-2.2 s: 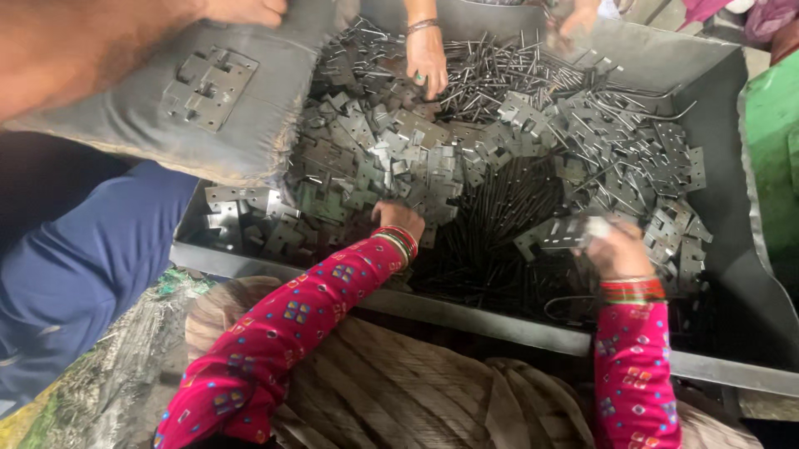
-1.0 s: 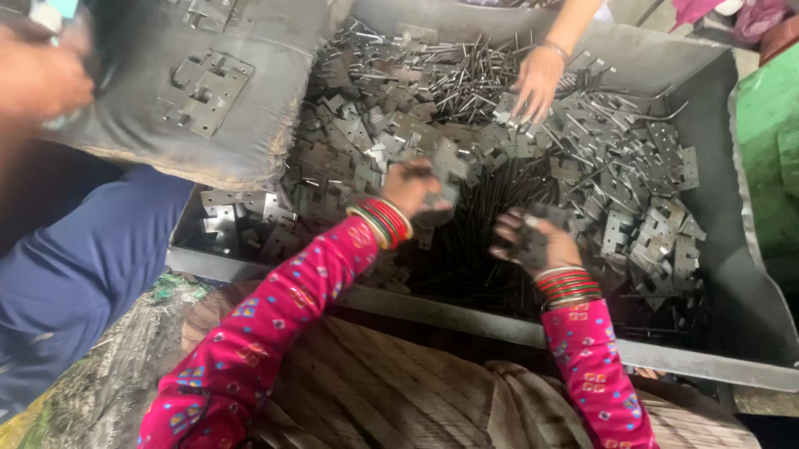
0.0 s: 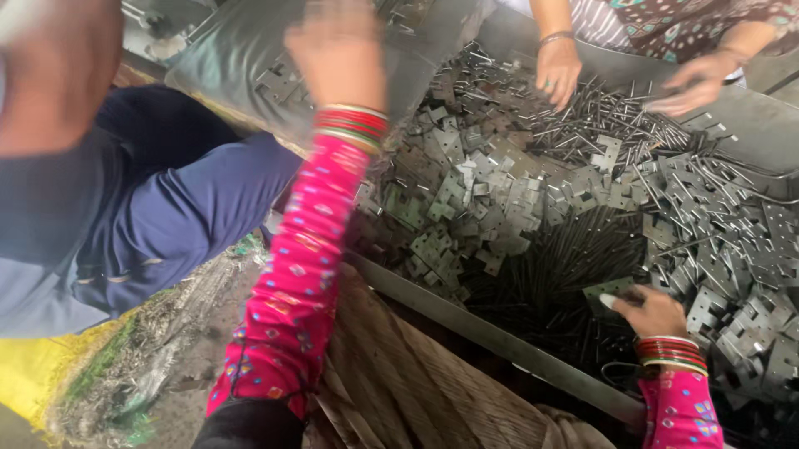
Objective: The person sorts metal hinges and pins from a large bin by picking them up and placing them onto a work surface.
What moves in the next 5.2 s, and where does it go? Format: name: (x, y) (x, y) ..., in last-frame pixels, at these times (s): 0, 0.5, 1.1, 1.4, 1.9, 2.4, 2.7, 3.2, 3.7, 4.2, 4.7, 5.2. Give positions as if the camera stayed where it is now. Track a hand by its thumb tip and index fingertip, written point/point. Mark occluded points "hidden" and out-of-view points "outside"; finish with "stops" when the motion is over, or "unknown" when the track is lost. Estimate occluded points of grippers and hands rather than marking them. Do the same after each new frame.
steel butt hinge: (409, 92) (352, 74) (352, 74) (352, 74) (352, 74) (352, 74) (352, 74) (352, 74) (352, 74) (352, 74) (352, 74) hidden
steel butt hinge: (608, 297) (699, 319) (536, 216) (537, 209) (572, 279) (400, 26) (370, 34) (323, 46) stops
steel butt hinge: hidden hidden hidden hidden hidden (600, 296) (605, 298) (665, 293) (631, 274) (710, 289) (556, 207) (553, 215)
left hand: (372, 47)/(360, 25) (516, 253)/(515, 250) (542, 225)/(538, 212) (553, 193)/(544, 181) (583, 255)/(556, 255) (404, 73)/(399, 59) (312, 29)/(307, 11) (533, 214)/(535, 211) (522, 250)/(524, 243) (551, 217)/(544, 201) (551, 200)/(552, 189) (569, 201)/(559, 204)
right hand: (614, 302)/(625, 294) (768, 307)/(718, 299) (525, 314)/(530, 301) (561, 277)/(568, 267) (600, 257)/(573, 254) (584, 300)/(607, 292) (580, 317)/(605, 305) (648, 288)/(658, 287) (660, 282)/(671, 280) (665, 286)/(670, 265) (563, 302)/(565, 296) (624, 276)/(600, 267)

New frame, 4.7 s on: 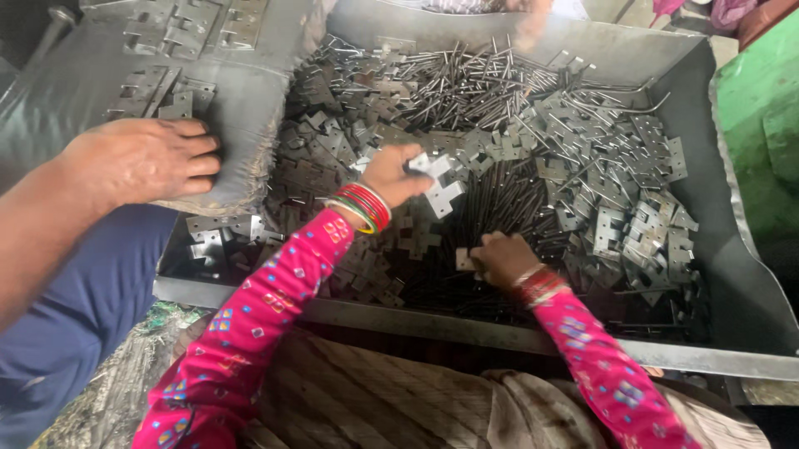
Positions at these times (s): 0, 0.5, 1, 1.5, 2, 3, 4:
steel butt hinge: (437, 183) (439, 190) (428, 162) (193, 100) (195, 114) (195, 114) hidden
steel butt hinge: hidden hidden hidden hidden (625, 199) (447, 222) (427, 198)
left hand: (428, 179)/(426, 168) (444, 175)/(441, 178) (409, 185)/(414, 156) (213, 105)/(201, 87) (415, 224)/(418, 220) (437, 229)/(437, 218) (424, 222)/(431, 185)
right hand: (483, 265)/(484, 259) (523, 223)/(503, 221) (550, 240)/(565, 233) (584, 245)/(606, 239) (624, 228)/(616, 226) (506, 246)/(505, 232) (532, 238)/(559, 241)

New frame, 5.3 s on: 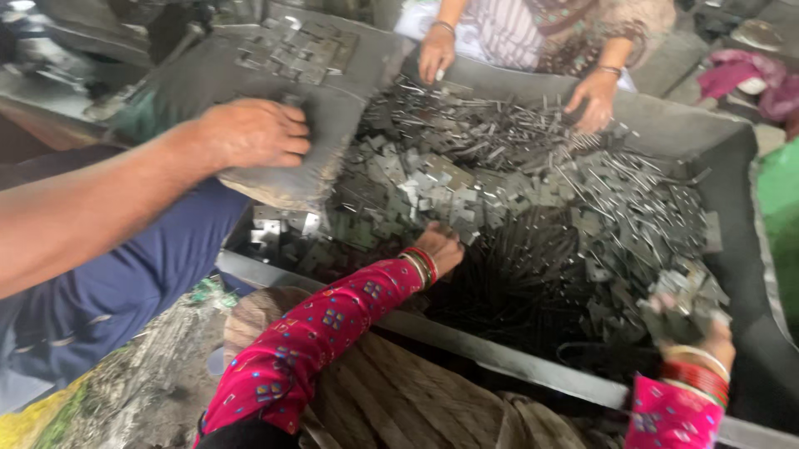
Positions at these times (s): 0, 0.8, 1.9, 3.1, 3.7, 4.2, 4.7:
U-shaped metal tongs: (585, 351) (585, 351) (585, 351) (585, 351) (604, 274) (488, 261) (485, 248)
steel butt hinge: (678, 319) (470, 239) (486, 264) (255, 108) (279, 124) stops
left hand: (452, 254)/(451, 251) (468, 249)/(465, 240) (474, 268)/(473, 254) (267, 107)/(266, 98) (493, 256)/(490, 244) (469, 209)/(471, 221) (493, 237)/(521, 215)
right hand: (726, 306)/(700, 301) (507, 288)/(501, 280) (511, 260)/(500, 254) (625, 336)/(626, 307) (637, 295)/(637, 281) (554, 267)/(544, 245) (539, 271)/(533, 252)

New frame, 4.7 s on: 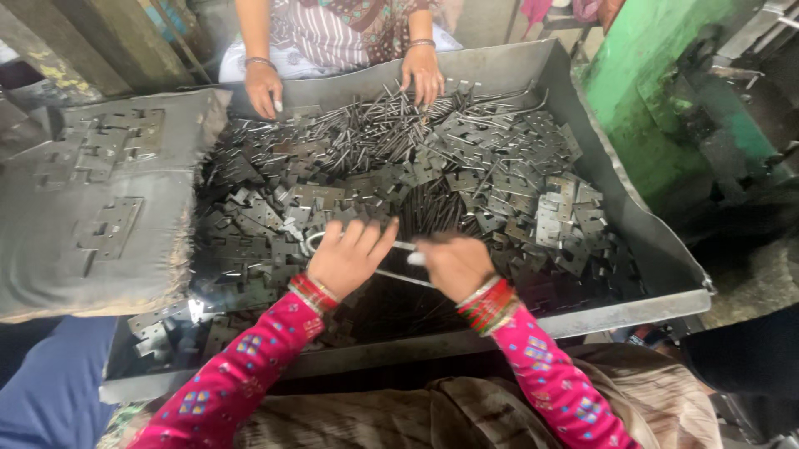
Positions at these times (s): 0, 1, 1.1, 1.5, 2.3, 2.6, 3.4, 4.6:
U-shaped metal tongs: (381, 258) (385, 257) (377, 275) (399, 230) (348, 245) (449, 231) (363, 249) (367, 250)
left hand: (377, 248)/(392, 218) (367, 268)/(379, 243) (351, 290)/(365, 257) (377, 241)/(385, 212) (321, 247)/(324, 222) (430, 241)/(436, 213) (334, 272)/(344, 237) (350, 261)/(375, 226)
right hand: (433, 261)/(421, 245) (519, 278)/(541, 265) (515, 279)/(536, 267) (516, 283)/(535, 270) (513, 284)/(532, 271) (511, 282)/(531, 271) (509, 283)/(525, 275) (567, 260)/(576, 247)

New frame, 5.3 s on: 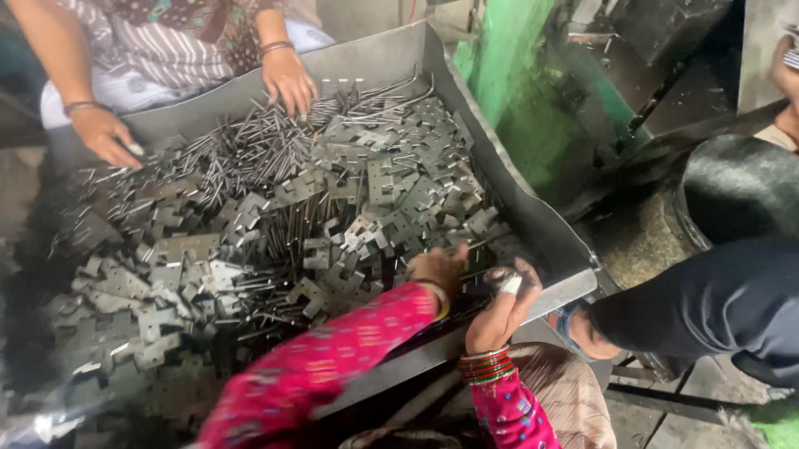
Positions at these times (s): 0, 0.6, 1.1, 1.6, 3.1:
U-shaped metal tongs: (472, 259) (364, 248) (313, 259) (210, 290) (325, 296)
left hand: (450, 267)/(461, 240) (341, 298)/(341, 261) (257, 330)/(254, 307) outside/(12, 427) (6, 379)/(17, 366)
right hand: (512, 285)/(519, 261) (504, 272)/(500, 260) (334, 312)/(323, 299) (174, 381)/(146, 365) (375, 299)/(339, 277)

